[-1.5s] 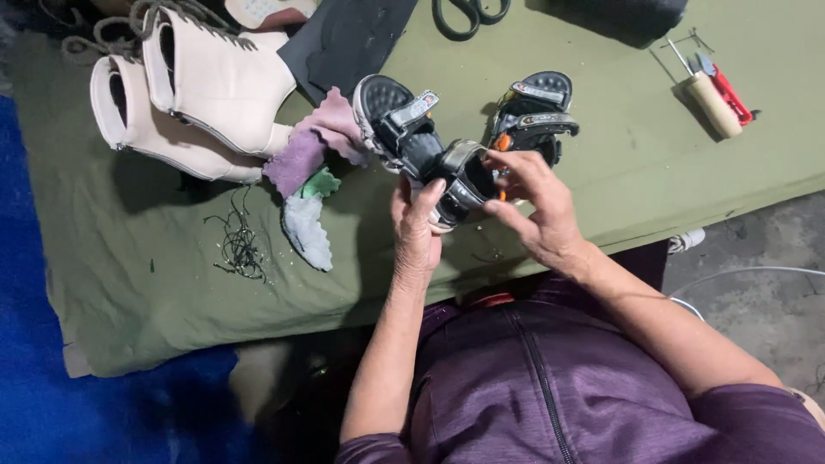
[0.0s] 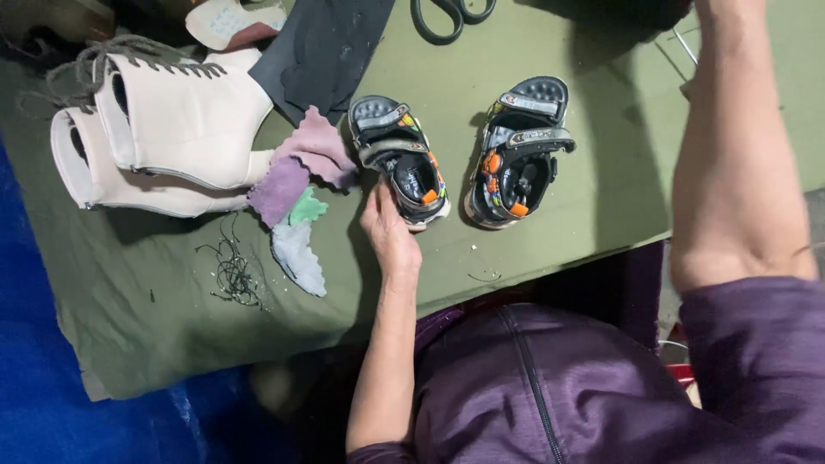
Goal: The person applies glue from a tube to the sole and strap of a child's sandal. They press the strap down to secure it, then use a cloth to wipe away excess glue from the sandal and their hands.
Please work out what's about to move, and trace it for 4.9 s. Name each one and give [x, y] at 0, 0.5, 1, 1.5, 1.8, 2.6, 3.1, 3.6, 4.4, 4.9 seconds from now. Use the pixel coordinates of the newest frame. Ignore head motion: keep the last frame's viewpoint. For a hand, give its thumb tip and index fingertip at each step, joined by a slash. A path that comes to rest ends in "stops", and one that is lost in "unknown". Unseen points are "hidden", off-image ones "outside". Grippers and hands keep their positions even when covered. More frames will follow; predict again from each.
black child's sandal with orange trim: [398, 161] [389, 168] [389, 168] [389, 168] [389, 168] [387, 166] [399, 161] [401, 170] [408, 160] [362, 174]
red and white glue tube: hidden [437, 233] [456, 277] [518, 219] [502, 229] [505, 235] [511, 223] [513, 223] [499, 215] [455, 204]
small white tube cap: hidden [387, 185] [353, 242] [373, 236] [371, 239] [400, 256] [421, 269] stops
left hand: [384, 179]/[396, 171] [381, 229]/[382, 193] [348, 243]/[364, 233] [379, 241]/[370, 241] [388, 241]/[360, 228] [411, 208]/[400, 211] [413, 212]/[402, 217] [419, 220]/[402, 220] [390, 175]/[380, 168] [355, 217]/[332, 205]
right hand: [512, 46]/[520, 42] [453, 250]/[429, 230] [463, 301]/[454, 293] [512, 243]/[507, 225] [500, 256]/[494, 236] [508, 260]/[484, 227] [528, 244]/[510, 201] [530, 243]/[520, 210] [514, 233]/[507, 202] [472, 224]/[467, 187]

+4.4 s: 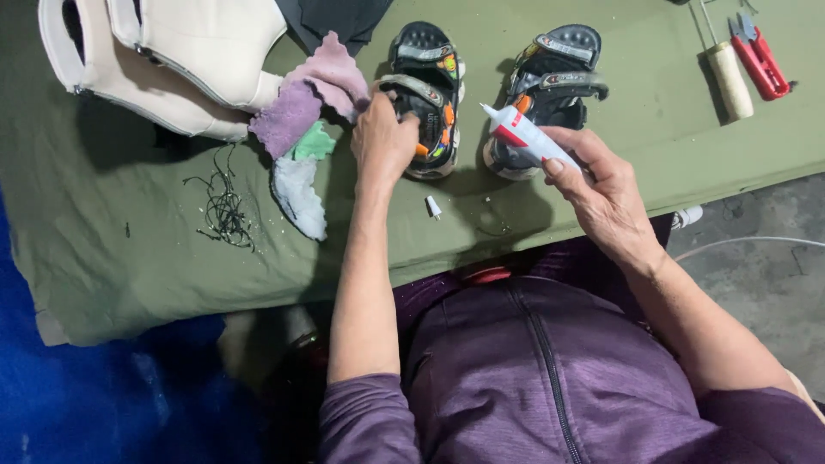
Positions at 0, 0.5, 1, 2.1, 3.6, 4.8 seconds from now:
black child's sandal with orange trim: [424, 99] [383, 95] [402, 110] [483, 169] [395, 133] [364, 131]
red and white glue tube: [531, 140] [494, 116] [522, 112] [467, 81] [503, 98] [476, 132]
left hand: [408, 108]/[395, 103] [374, 137]/[351, 121] [402, 152]/[351, 127] [471, 178]/[411, 111] [372, 148]/[362, 118] [370, 171]/[375, 165]
right hand: [547, 158]/[539, 129] [511, 136]/[507, 99] [540, 141]/[534, 107] [468, 140]/[464, 111] [465, 175]/[500, 97] [473, 168]/[472, 139]

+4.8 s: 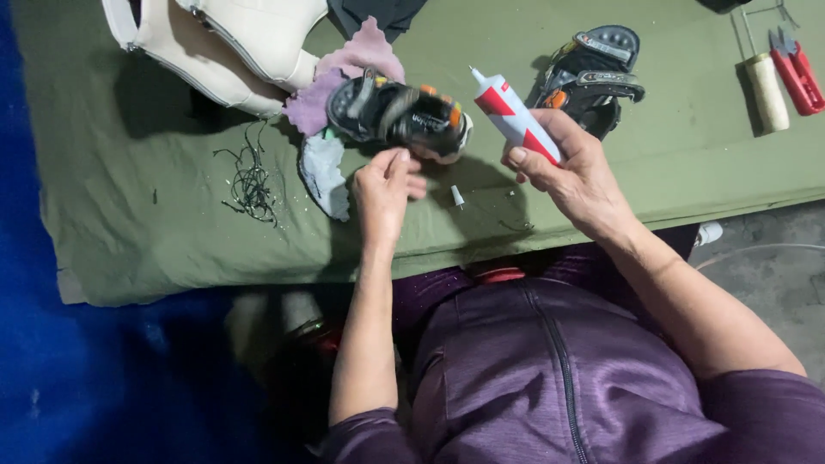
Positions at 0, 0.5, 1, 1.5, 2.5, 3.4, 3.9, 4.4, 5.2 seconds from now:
black child's sandal with orange trim: [398, 116] [413, 122] [424, 105] [446, 111] [448, 110] [446, 113] [447, 110] [446, 111] [453, 113]
red and white glue tube: [516, 120] [514, 153] [511, 172] [520, 153] [513, 109] [515, 104] [505, 113] [511, 107] [645, 85]
left hand: [402, 154]/[406, 151] [404, 151]/[407, 131] [437, 111]/[438, 103] [459, 82]/[450, 90] [449, 86]/[445, 83] [450, 84]/[448, 80] [450, 86]/[446, 79] [451, 88]/[444, 83] [447, 59]/[459, 55]
right hand: [510, 155]/[510, 127] [509, 188]/[509, 156] [510, 204]/[507, 174] [543, 174]/[529, 145] [521, 134]/[527, 96] [524, 128]/[527, 96] [520, 134]/[519, 106] [525, 131]/[528, 101] [663, 101]/[648, 78]

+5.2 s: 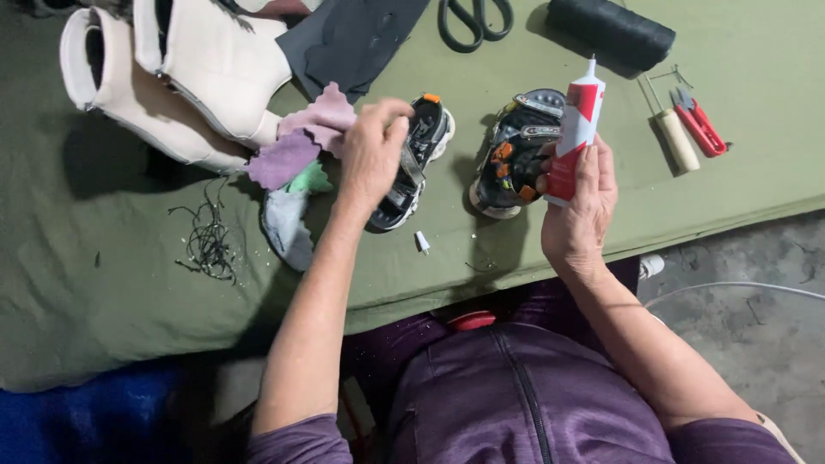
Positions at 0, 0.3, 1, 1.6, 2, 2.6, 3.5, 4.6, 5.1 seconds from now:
black child's sandal with orange trim: [517, 153] [517, 153] [517, 153] [517, 153] [517, 153] [517, 153] [517, 153] [517, 153] [531, 136]
red and white glue tube: [575, 135] [566, 139] [542, 139] [548, 136] [539, 143] [537, 148] [537, 149] [634, 122] [658, 131]
left hand: [401, 118]/[412, 114] [424, 138]/[408, 108] [432, 147]/[411, 109] [432, 145]/[411, 111] [407, 112]/[397, 110] [406, 129]/[401, 124] [432, 145]/[394, 106] [469, 145]/[449, 104] [542, 184]/[527, 172]
right hand: [592, 148]/[576, 129] [583, 151]/[570, 132] [558, 157]/[549, 137] [537, 158]/[553, 132] [531, 166]/[544, 139] [527, 170]/[540, 143] [530, 171]/[540, 143] [640, 138]/[652, 120] [676, 137]/[676, 132]

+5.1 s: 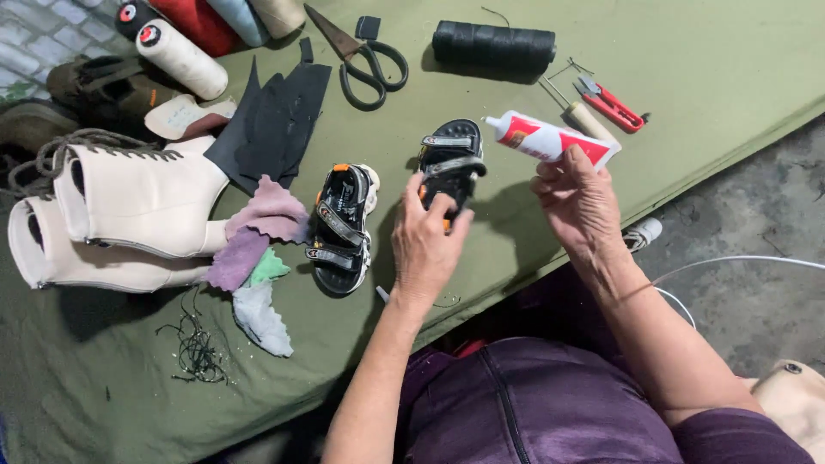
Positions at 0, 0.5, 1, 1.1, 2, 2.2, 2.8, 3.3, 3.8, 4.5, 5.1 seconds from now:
red and white glue tube: [550, 142] [530, 187] [514, 200] [513, 200] [518, 205] [522, 189] [522, 193] [553, 167] stops
left hand: [469, 217]/[451, 211] [432, 204]/[417, 216] [443, 207]/[429, 216] [445, 207]/[430, 215] [446, 205]/[438, 197] [447, 206]/[438, 197] [446, 206]/[438, 197] [475, 222]/[452, 203] [468, 222]/[452, 201] [469, 218]/[465, 206] [462, 235]/[461, 222]
right hand: [565, 145]/[570, 137] [524, 189]/[536, 171] [503, 207]/[518, 178] [501, 206]/[514, 179] [488, 215]/[503, 196] [491, 206]/[505, 188] [493, 201]/[508, 183] [560, 159]/[547, 168] [562, 149]/[545, 160] [557, 151]/[542, 159] [562, 157]/[537, 158]

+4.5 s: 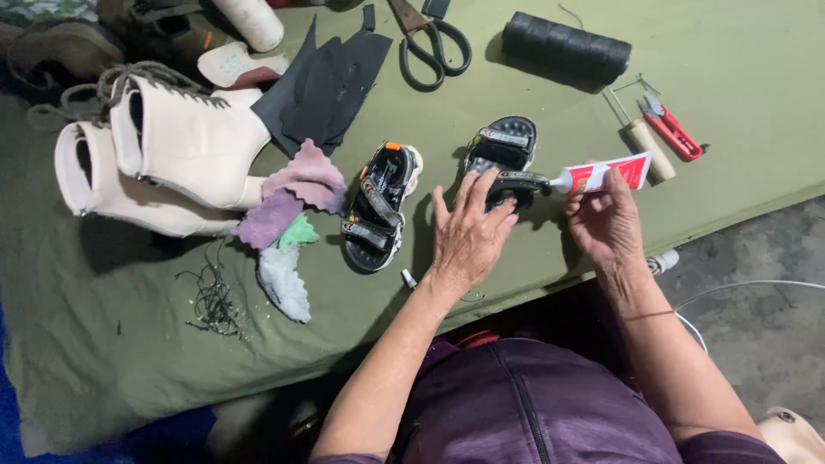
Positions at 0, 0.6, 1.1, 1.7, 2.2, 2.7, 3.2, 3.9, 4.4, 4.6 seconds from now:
black child's sandal with orange trim: [498, 174] [509, 183] [497, 188] [502, 162] [493, 155] [490, 154] [488, 152] [487, 152] [491, 152] [495, 150]
red and white glue tube: [601, 177] [601, 178] [602, 179] [637, 170] [618, 166] [600, 161] [591, 162] [595, 177] [634, 167] [635, 167]
left hand: [515, 216]/[511, 203] [506, 231]/[506, 219] [491, 161]/[489, 146] [516, 143]/[527, 137] [513, 181]/[495, 181] [512, 182]/[495, 180] [511, 182]/[495, 178] [510, 182]/[493, 178] [521, 183]/[515, 174] [521, 178]/[520, 168]
right hand: [617, 164]/[595, 170] [617, 172]/[589, 168] [617, 172]/[588, 167] [652, 163]/[623, 162] [597, 162]/[605, 155] [572, 163]/[587, 150] [562, 163]/[581, 146] [560, 177]/[580, 162] [624, 154]/[624, 156] [625, 156]/[626, 157]

